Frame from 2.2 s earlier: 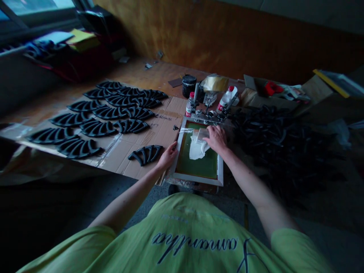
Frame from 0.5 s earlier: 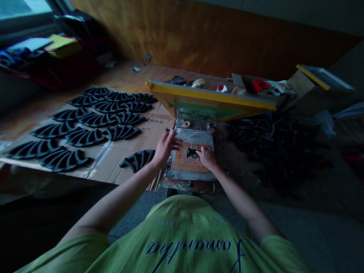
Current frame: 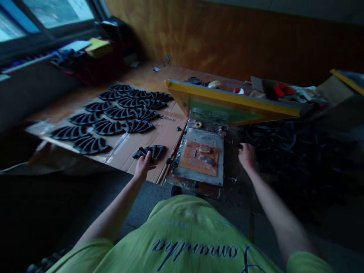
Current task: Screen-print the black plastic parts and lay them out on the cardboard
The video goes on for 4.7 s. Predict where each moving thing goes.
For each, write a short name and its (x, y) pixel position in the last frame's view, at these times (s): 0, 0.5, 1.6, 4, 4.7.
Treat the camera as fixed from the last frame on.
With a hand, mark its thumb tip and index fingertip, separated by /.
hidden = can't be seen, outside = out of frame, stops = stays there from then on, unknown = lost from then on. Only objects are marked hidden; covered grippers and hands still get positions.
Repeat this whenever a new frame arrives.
yellow-edged printing screen frame: (221, 105) (221, 105) (221, 105) (231, 121) (209, 144)
clear bottle with red cap: (237, 91) (237, 91) (237, 91) (232, 101) (252, 107)
nested bunch of black plastic parts: (152, 152) (149, 153) (126, 141) (131, 136) (131, 136)
left hand: (151, 152)/(153, 157) (141, 156)/(137, 164) (135, 149)/(132, 144) (176, 88)/(189, 97) (171, 139)/(176, 139)
right hand: (239, 151)/(237, 146) (252, 151)/(252, 146) (203, 154)/(197, 152) (227, 100)/(233, 99) (247, 117)/(253, 99)

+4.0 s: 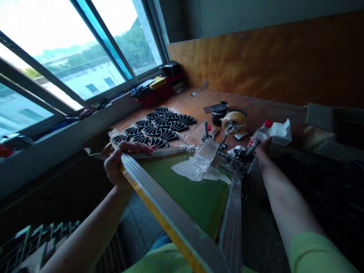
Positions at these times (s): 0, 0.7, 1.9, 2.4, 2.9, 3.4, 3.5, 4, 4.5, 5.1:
yellow-edged printing screen frame: (188, 193) (175, 202) (179, 206) (178, 193) (185, 187) (180, 194) (178, 198) (182, 203) (183, 203) (185, 202)
small ink squeegee: (207, 153) (207, 153) (207, 153) (207, 153) (207, 153) (207, 153) (207, 153) (206, 164) (200, 173) (205, 174)
clear bottle with red cap: (259, 138) (258, 169) (224, 187) (275, 172) (260, 140) (255, 138) stops
left hand: (119, 149)/(138, 155) (120, 190)/(133, 187) (122, 195)/(135, 190) (121, 177)/(136, 175) (121, 145)/(139, 150) (118, 156)/(138, 159) (118, 165)/(137, 166) (133, 198)/(140, 196) (136, 200)/(143, 201) (135, 200)/(144, 203)
right hand: (253, 135)/(264, 133) (256, 179)/(267, 155) (232, 189)/(218, 168) (258, 171)/(286, 156) (252, 141)/(265, 134) (264, 143)/(277, 137) (280, 145)/(289, 140) (199, 170)/(205, 160) (193, 181)/(198, 176) (196, 183)/(204, 178)

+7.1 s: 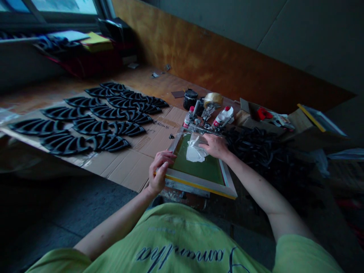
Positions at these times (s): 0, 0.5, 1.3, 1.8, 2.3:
yellow-edged printing screen frame: (199, 162) (200, 162) (201, 162) (214, 146) (194, 167)
small ink squeegee: (199, 141) (199, 139) (200, 140) (210, 126) (203, 145)
left hand: (166, 164)/(173, 166) (167, 163)/(173, 166) (168, 160)/(174, 164) (152, 116)/(179, 132) (173, 159)/(172, 158)
right hand: (202, 145)/(204, 142) (201, 141)/(204, 139) (203, 143)/(204, 139) (229, 125)/(232, 120) (206, 147)/(209, 132)

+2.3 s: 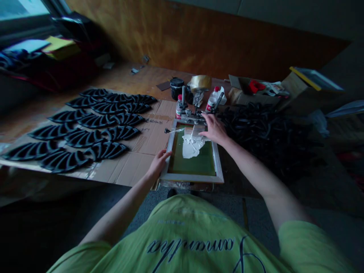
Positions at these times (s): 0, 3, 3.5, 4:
yellow-edged printing screen frame: (193, 153) (205, 106) stops
small ink squeegee: (198, 131) (204, 102) stops
right hand: (202, 132)/(202, 117) (229, 130)/(233, 126) (224, 127)/(229, 124) (223, 143)/(226, 141)

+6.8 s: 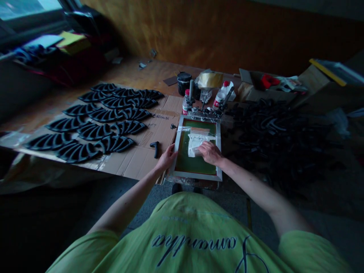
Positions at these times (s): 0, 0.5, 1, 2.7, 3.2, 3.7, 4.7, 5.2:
yellow-edged printing screen frame: (197, 149) (198, 149) (209, 119) (215, 103) (198, 149) (198, 149) (213, 96) (213, 96)
small ink squeegee: (199, 149) (202, 149) (206, 105) hidden (200, 134) (202, 146) hidden hidden
black plastic part: hidden hidden hidden (196, 149) hidden hidden (198, 148) (144, 150)
left hand: (177, 152)/(175, 146) (178, 152)/(175, 145) (165, 107)/(174, 112) (163, 96)/(173, 112) (178, 152)/(174, 146) (178, 153)/(176, 147) (180, 123)/(183, 127) (149, 148)/(153, 154)
right hand: (202, 151)/(200, 153) (200, 152)/(198, 152) (222, 127)/(223, 131) (202, 150)/(198, 148) (201, 137)/(202, 130) (202, 150)/(199, 150) (203, 149)/(204, 149) (235, 161)/(238, 156)

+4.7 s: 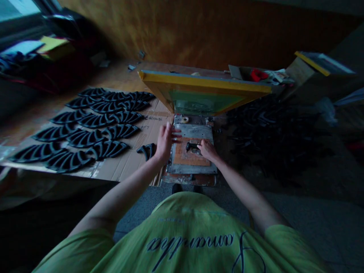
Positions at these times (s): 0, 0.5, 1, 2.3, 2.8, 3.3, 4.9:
yellow-edged printing screen frame: (200, 93) (200, 93) (200, 93) hidden hidden (204, 104) (207, 93)
small ink squeegee: hidden hidden hidden (193, 149) (191, 141) hidden hidden
black plastic part: (192, 146) (138, 153) hidden (138, 154) stops
black plastic part: hidden hidden (228, 141) hidden hidden (194, 148) (140, 155)
left hand: (170, 122)/(175, 126) (143, 151)/(148, 156) (149, 139)/(149, 143) unknown
right hand: (198, 147)/(199, 147) (230, 156)/(233, 151) (226, 143)/(227, 139) (199, 151)/(195, 153) (192, 147)/(189, 142) (207, 136)/(211, 138) (215, 142)/(214, 139)

